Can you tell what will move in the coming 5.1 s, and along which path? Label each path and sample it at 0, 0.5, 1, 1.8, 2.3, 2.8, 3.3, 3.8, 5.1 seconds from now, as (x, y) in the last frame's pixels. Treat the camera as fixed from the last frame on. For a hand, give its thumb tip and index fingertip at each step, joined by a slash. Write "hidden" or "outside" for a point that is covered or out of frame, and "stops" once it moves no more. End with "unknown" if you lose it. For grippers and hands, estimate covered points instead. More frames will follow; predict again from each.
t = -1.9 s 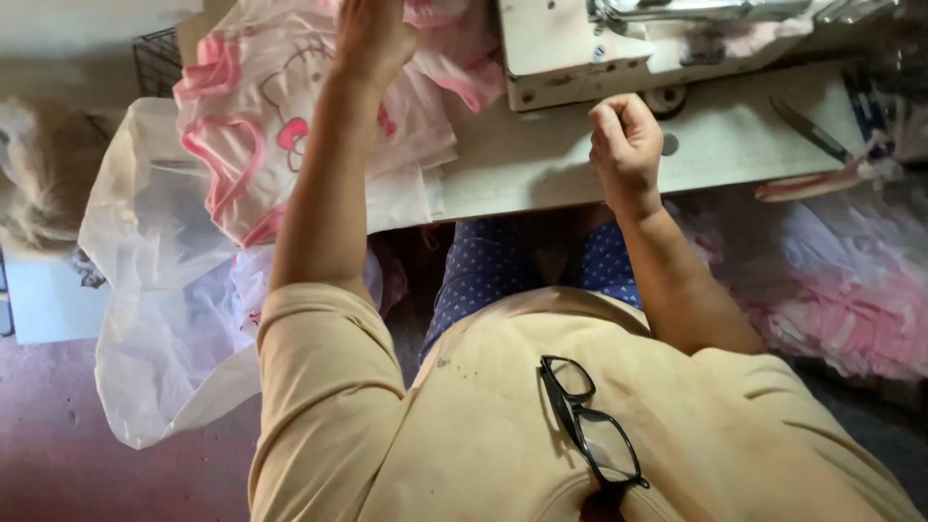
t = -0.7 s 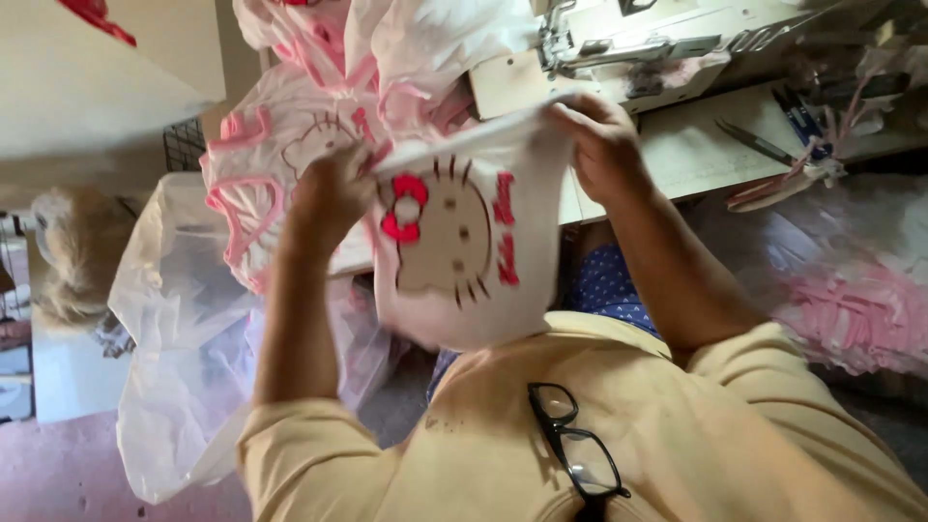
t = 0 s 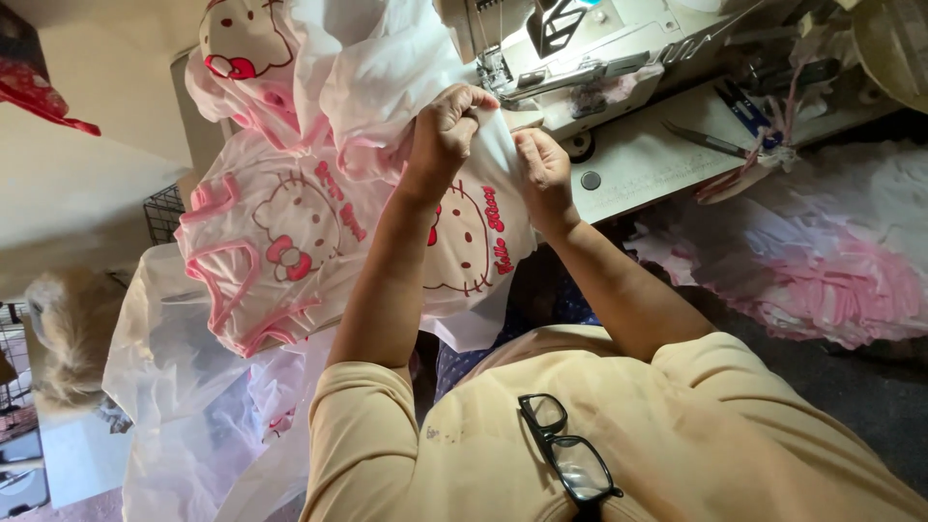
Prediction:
white Hello Kitty top with pink trim: (464, 232) (437, 233) (447, 209) (467, 178) (471, 174) (475, 189) (474, 182) (470, 162) (440, 117)
left hand: (467, 125)/(494, 109) (507, 149)/(499, 115) (501, 158)/(492, 122) (464, 72)/(442, 38) (457, 253)/(466, 236) (454, 277)/(471, 259) (444, 261)/(462, 236) (457, 230)/(427, 165) (516, 170)/(521, 125)
right hand: (518, 136)/(509, 152) (511, 172)/(506, 188) (517, 150)/(522, 171) (516, 154)/(519, 175) (517, 165)/(520, 153) (540, 161)/(534, 161) (530, 174)/(531, 193) (522, 147)/(518, 156) (520, 146)/(530, 166)

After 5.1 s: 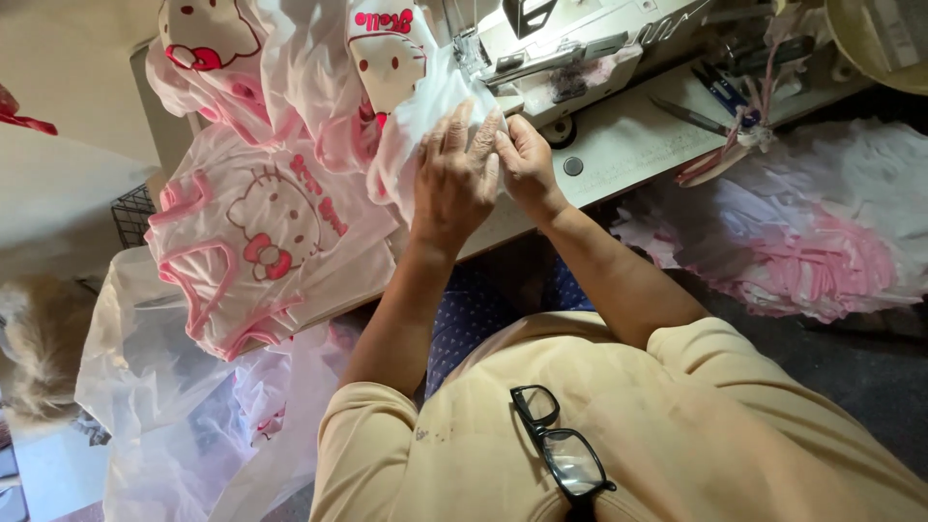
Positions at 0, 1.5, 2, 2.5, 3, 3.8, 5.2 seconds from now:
white Hello Kitty top with pink trim: (413, 101) (415, 137) (309, 126) (275, 93) stops
white Hello Kitty top with pink trim: (268, 229) (268, 229) (246, 230) (255, 255) (415, 278) (456, 217) (436, 173)
left hand: (493, 153)/(496, 107) (297, 167)/(289, 153) (356, 238)/(356, 228) (255, 308)/(259, 297) (331, 238)/(335, 213) (452, 102)/(473, 95) (370, 186)/(381, 162)
right hand: (496, 129)/(507, 150) (458, 204)/(462, 202) (304, 159)/(319, 158) (333, 231)/(342, 240) (480, 146)/(474, 141) (501, 118)/(491, 137) (498, 130)/(497, 146)

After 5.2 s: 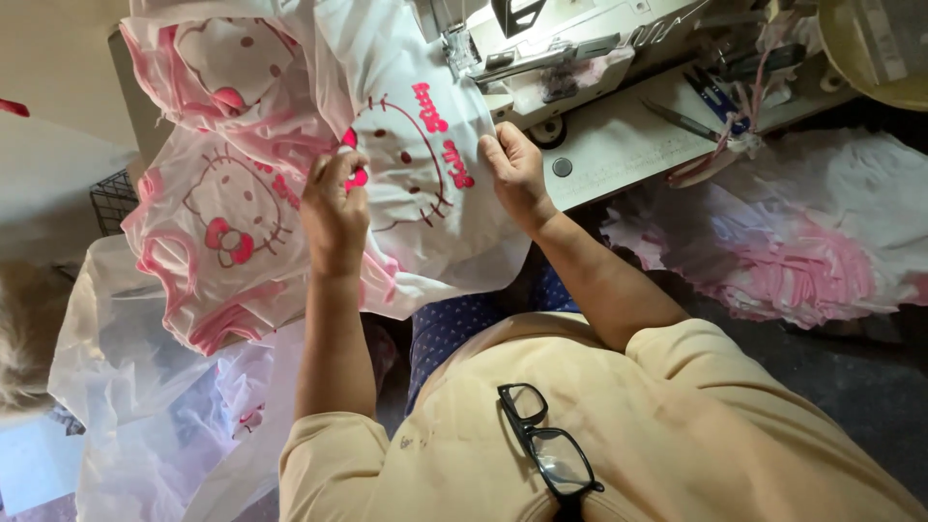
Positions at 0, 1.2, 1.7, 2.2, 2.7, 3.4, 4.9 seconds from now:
white Hello Kitty top with pink trim: (420, 181) (410, 147) (424, 152) (429, 148) (416, 113) (389, 91) (345, 84)
left hand: (353, 190)/(365, 166) (434, 216)/(442, 182) (435, 244)/(448, 221) (417, 201)/(433, 173) (378, 112)/(386, 95) (490, 139)/(492, 108) (213, 292)/(220, 293)
right hand: (487, 136)/(485, 153) (507, 168)/(506, 144) (513, 156)/(505, 163) (505, 137)/(499, 150) (490, 132)/(498, 150) (492, 119)/(505, 154) (301, 203)/(313, 198)

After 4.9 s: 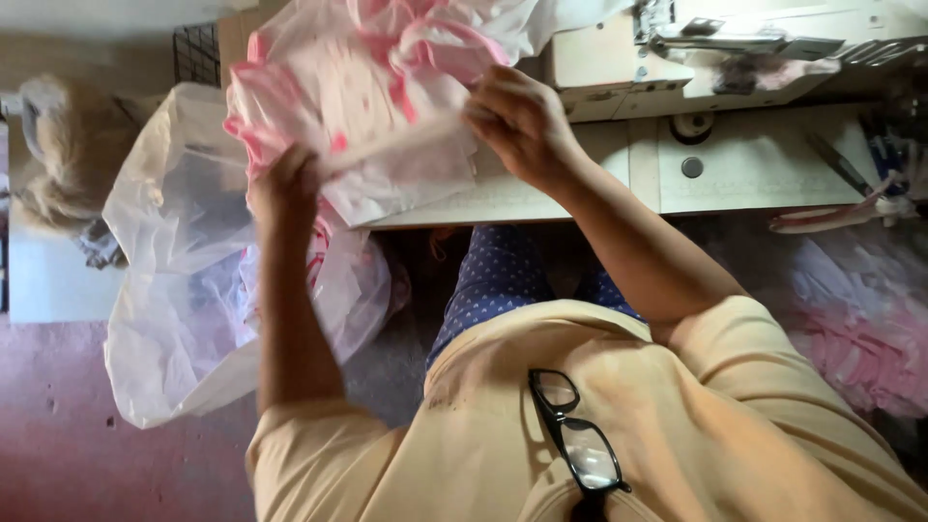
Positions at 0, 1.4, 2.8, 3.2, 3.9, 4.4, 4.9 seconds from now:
white Hello Kitty top with pink trim: (362, 123) (560, 191) (555, 183) (571, 173) (567, 167) (567, 128) (567, 123)
left hand: (312, 179)/(318, 183) (635, 65)/(657, 67) (632, 113)/(627, 75) (502, 205)/(509, 192) (513, 198)/(526, 189) (522, 72)/(529, 75) (524, 217)/(520, 212)
right hand: (460, 117)/(472, 116) (645, 109)/(639, 139) (652, 109)/(649, 129) (657, 152)/(675, 129) (632, 156)/(619, 167) (641, 133)/(630, 145) (642, 119)/(626, 134)

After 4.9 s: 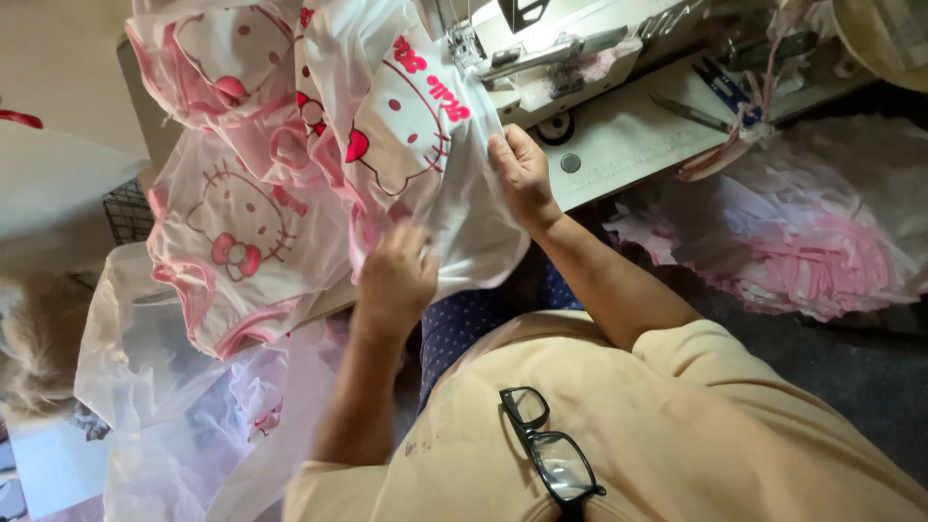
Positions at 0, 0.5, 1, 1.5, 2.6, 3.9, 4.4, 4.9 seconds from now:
white Hello Kitty top with pink trim: (428, 160) (424, 152) (447, 160) (441, 169) (412, 92) (256, 133) (277, 58) (277, 58)
white Hello Kitty top with pink trim: (236, 229) (236, 229) (236, 229) (236, 229) (236, 229) (236, 229) (236, 229) (197, 240)
left hand: (427, 254)/(423, 250) (407, 219)/(422, 190) (423, 241)/(418, 229) (429, 258)/(439, 232) (361, 113)/(360, 77) (323, 160)/(328, 151) (351, 238)/(360, 231) (344, 238)/(351, 232)
right hand: (494, 131)/(487, 149) (497, 135)/(492, 152) (523, 173)/(529, 142) (520, 154)/(507, 166) (500, 126)/(500, 145) (497, 160)/(496, 171) (396, 210)/(379, 202) (379, 212)/(343, 203)

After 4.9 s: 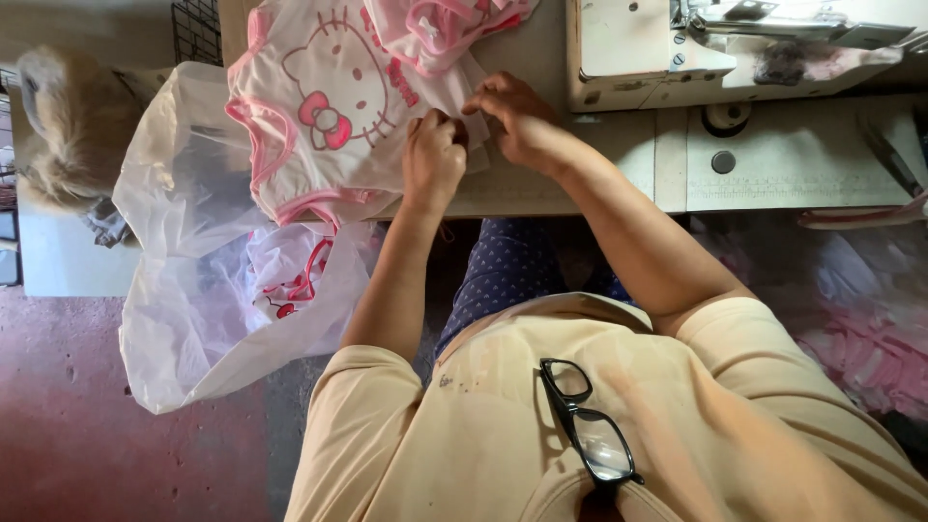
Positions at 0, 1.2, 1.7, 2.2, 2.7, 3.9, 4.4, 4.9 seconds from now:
white Hello Kitty top with pink trim: (341, 94) (680, 222) (704, 218) (680, 191) (716, 179) (695, 142) (681, 107) (678, 95)
left hand: (449, 150)/(457, 146) (659, 78)/(694, 37) (670, 52)/(700, 48) (693, 104)/(706, 29) (666, 131)/(672, 78) (535, 103)/(567, 57) (544, 235)/(553, 226) (577, 199)/(585, 184)
right hand: (498, 135)/(465, 111) (679, 73)/(687, 46) (709, 93)/(683, 111) (687, 110)/(676, 138) (700, 90)/(687, 107) (688, 129)/(673, 142) (685, 102)/(669, 116) (687, 105)/(673, 121)

